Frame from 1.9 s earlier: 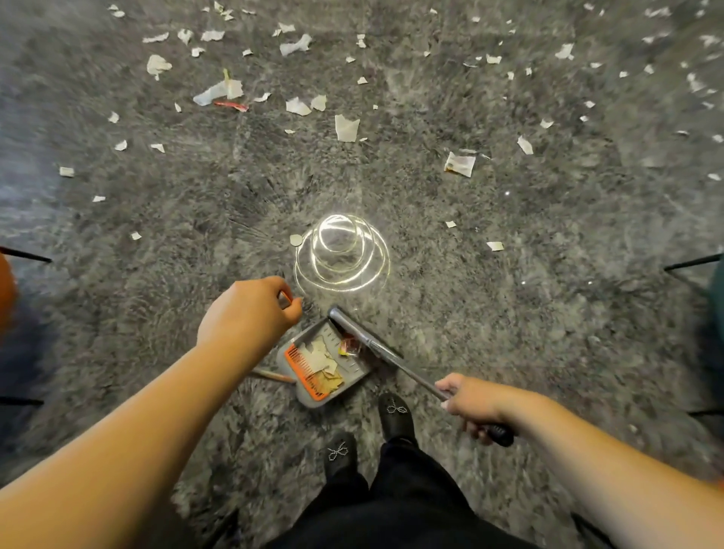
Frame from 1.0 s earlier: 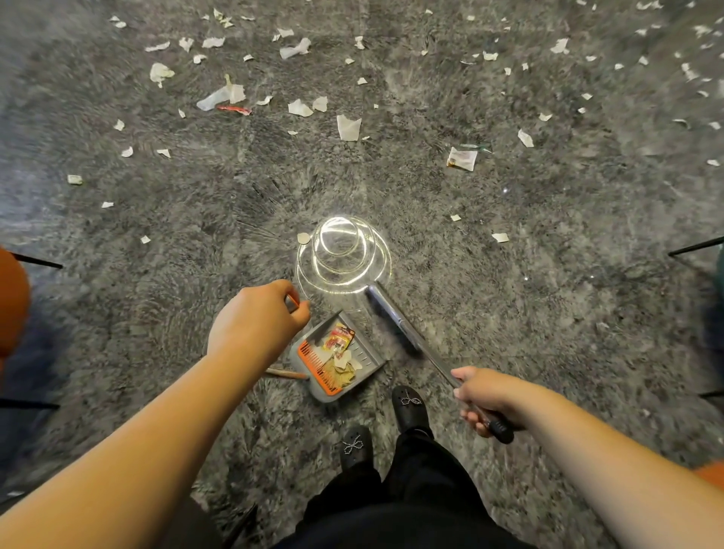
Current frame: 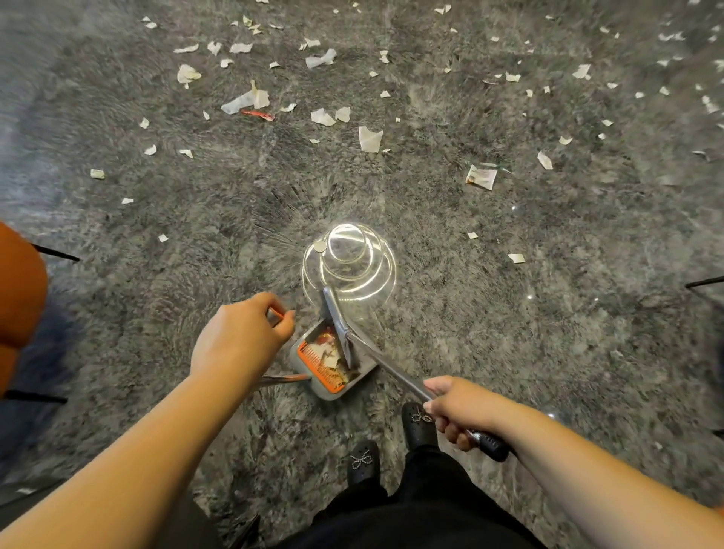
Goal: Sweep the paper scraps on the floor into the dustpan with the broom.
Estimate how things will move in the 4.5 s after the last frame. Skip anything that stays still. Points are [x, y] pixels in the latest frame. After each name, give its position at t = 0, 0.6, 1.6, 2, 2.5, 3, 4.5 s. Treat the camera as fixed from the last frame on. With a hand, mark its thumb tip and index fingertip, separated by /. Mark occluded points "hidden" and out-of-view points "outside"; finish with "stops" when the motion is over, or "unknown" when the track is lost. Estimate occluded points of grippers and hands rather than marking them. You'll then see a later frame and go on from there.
grey broom with metal handle: [379, 358] [351, 211] [295, 220] [309, 216] [421, 218] [557, 218] [525, 176]
grey and orange long-handled dustpan: [329, 360] [272, 245] [242, 204] [252, 215] [352, 199] [480, 160] [514, 123]
left hand: [287, 305]/[278, 310] [225, 198]/[217, 208] [205, 152]/[195, 163] [234, 166]/[224, 175] [341, 141]/[332, 147] [484, 105]/[473, 109] [535, 72]/[522, 77]
right hand: [427, 403]/[417, 391] [389, 231]/[383, 231] [339, 230]/[333, 233] [356, 242]/[358, 245] [448, 263]/[446, 261] [575, 245]/[580, 244] [543, 202]/[539, 204]

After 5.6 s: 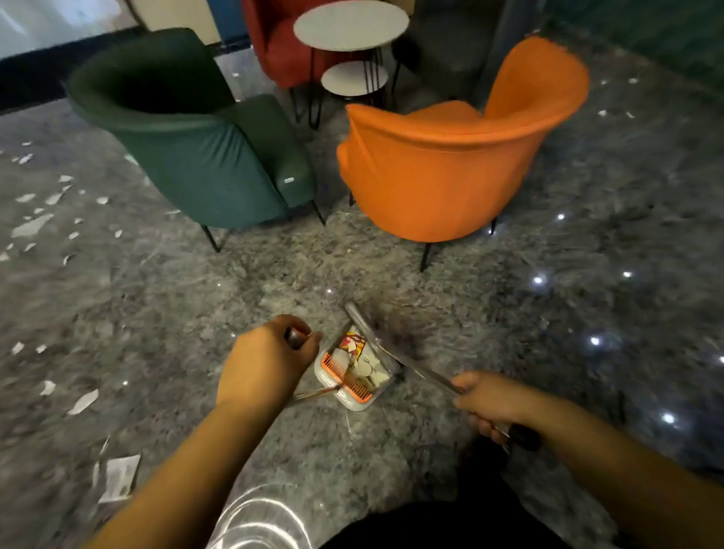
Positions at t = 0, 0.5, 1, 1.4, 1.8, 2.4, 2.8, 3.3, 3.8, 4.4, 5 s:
grey broom with metal handle: [407, 362] [595, 293] outside outside outside outside outside outside outside outside outside
grey and orange long-handled dustpan: [355, 368] [569, 269] [723, 187] outside outside outside outside outside outside outside outside
left hand: [309, 337]/[301, 338] [544, 232]/[535, 231] [701, 153]/[688, 154] outside/[717, 89] outside outside outside outside outside outside outside
right hand: [449, 401]/[439, 402] [643, 333]/[625, 343] outside outside outside outside outside outside outside outside outside

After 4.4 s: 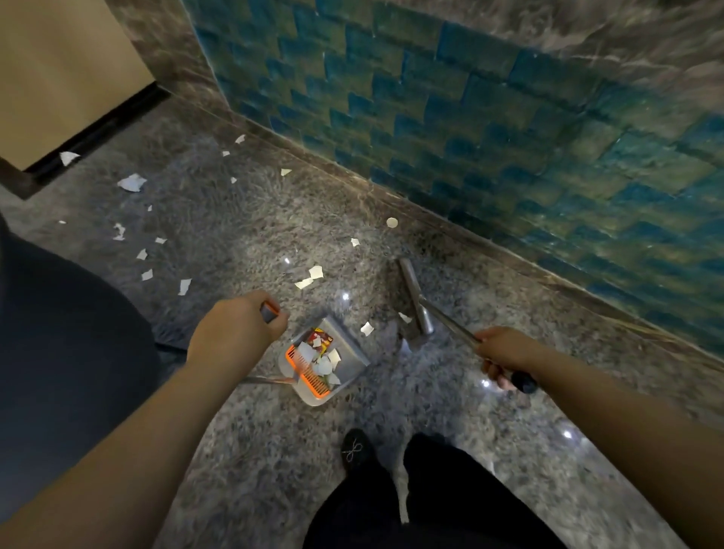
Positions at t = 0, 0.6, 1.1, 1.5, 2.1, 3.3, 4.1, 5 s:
grey broom with metal handle: [441, 317] [405, 319] [356, 332] [375, 274] [371, 175] [311, 230] [386, 160] [394, 158]
grey and orange long-handled dustpan: [320, 362] [319, 326] [304, 329] [290, 316] [281, 231] [266, 232] [331, 162] [344, 140]
left hand: [284, 311]/[273, 314] [287, 268]/[277, 273] [281, 271]/[269, 275] [241, 269]/[234, 280] [219, 201]/[214, 211] [221, 201]/[217, 211] [302, 137]/[295, 143] [323, 105]/[317, 113]
right hand: [482, 353]/[476, 357] [429, 358]/[425, 353] [399, 354]/[389, 352] [413, 301]/[404, 296] [403, 184]/[398, 191] [354, 220]/[351, 230] [421, 167]/[413, 172] [429, 165]/[425, 171]

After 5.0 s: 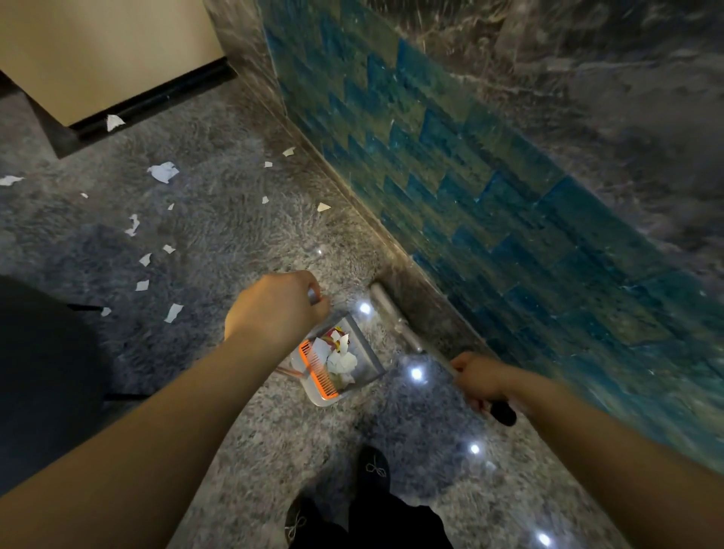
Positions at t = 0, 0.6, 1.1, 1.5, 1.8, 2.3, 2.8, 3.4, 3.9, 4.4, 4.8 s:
grey broom with metal handle: [421, 344] [365, 375] [301, 262] [297, 192] [296, 151] [251, 112] [178, 105] [177, 55] [204, 34] [162, 44] [122, 32]
grey and orange long-handled dustpan: [335, 361] [304, 381] [228, 291] [176, 212] [172, 161] [139, 88] [70, 78] [63, 61] [77, 30] stops
small round white cap: hidden hidden [237, 280] [186, 202] [179, 152] [145, 81] [76, 71] [70, 55] [84, 25] stops
left hand: [324, 294]/[313, 300] [282, 309]/[269, 316] [160, 257]/[154, 265] [116, 183]/[111, 192] [102, 131]/[98, 140] [66, 76]/[64, 83] outside [14, 44]/[12, 52] [30, 8]/[25, 18] [32, 11]/[30, 21] [36, 17]/[36, 26]
right hand: [464, 388]/[457, 383] [419, 414]/[402, 407] [350, 303]/[341, 291] [331, 218]/[331, 218] [318, 167]/[322, 177] [283, 126]/[278, 117] [206, 105]/[210, 113] [201, 58]/[209, 67] [218, 34]/[226, 45] [182, 38]/[185, 48] [156, 27]/[149, 33]

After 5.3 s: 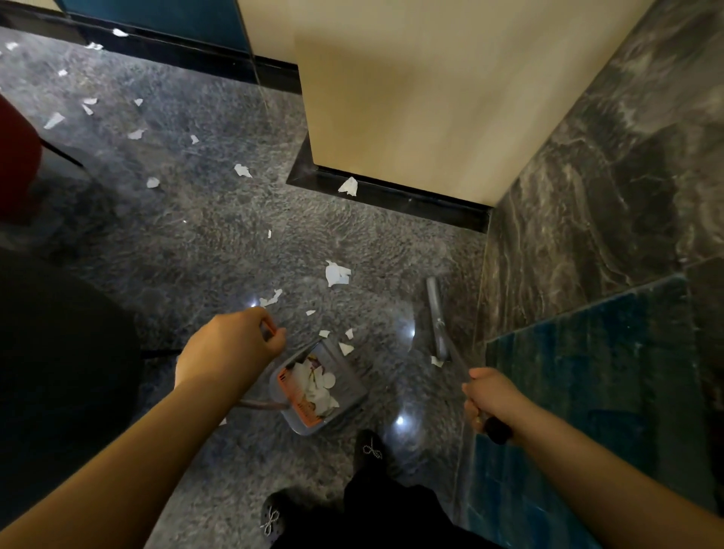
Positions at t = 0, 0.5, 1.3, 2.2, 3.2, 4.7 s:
grey broom with metal handle: [449, 345] [428, 355] [285, 359] [87, 515] [171, 418] [213, 288]
grey and orange long-handled dustpan: [316, 387] [322, 380] [203, 453] outside outside [94, 357]
small round white cap: [328, 380] [334, 373] [216, 438] outside outside [103, 343]
left hand: [283, 326]/[271, 334] [283, 315]/[273, 322] [164, 407]/[157, 418] outside outside [18, 357]/[14, 365]
right hand: [471, 390]/[464, 381] [446, 391]/[446, 377] [332, 393]/[329, 371] [138, 523]/[145, 494] [216, 427]/[217, 416] [251, 288]/[246, 285]

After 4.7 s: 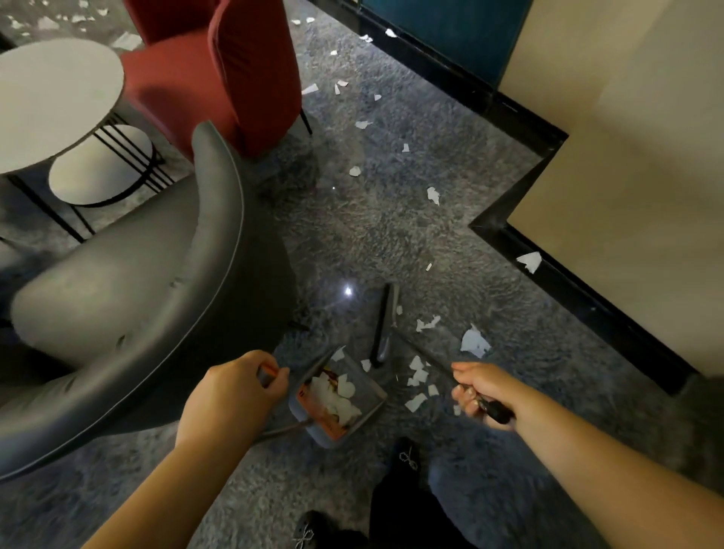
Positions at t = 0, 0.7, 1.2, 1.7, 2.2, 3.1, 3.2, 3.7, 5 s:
grey broom with metal handle: [416, 349] [480, 340] [542, 352] [507, 366] [420, 391] [451, 460] [466, 465] [495, 478] [355, 486]
grey and orange long-handled dustpan: [335, 398] [400, 366] [396, 357] [388, 356] [366, 372] [327, 422] [321, 430] [327, 463] [285, 471]
small round white cap: [346, 389] [412, 362] [408, 354] [401, 355] hidden hidden hidden hidden hidden
large white paper scrap: [475, 342] [475, 342] [475, 342] [464, 344] [386, 357] hidden hidden hidden hidden
left hand: [286, 365]/[280, 370] [355, 320]/[348, 325] [380, 305]/[371, 306] [371, 303]/[363, 303] [368, 309]/[358, 311] [311, 357]/[303, 357] [307, 366]/[301, 364] [335, 396]/[324, 393] [289, 408]/[280, 401]
right hand: [457, 376]/[447, 364] [522, 379]/[513, 364] [567, 404]/[564, 387] [532, 417]/[521, 393] [439, 471]/[437, 442] [470, 548]/[463, 516] outside/[476, 522] outside/[506, 523] outside

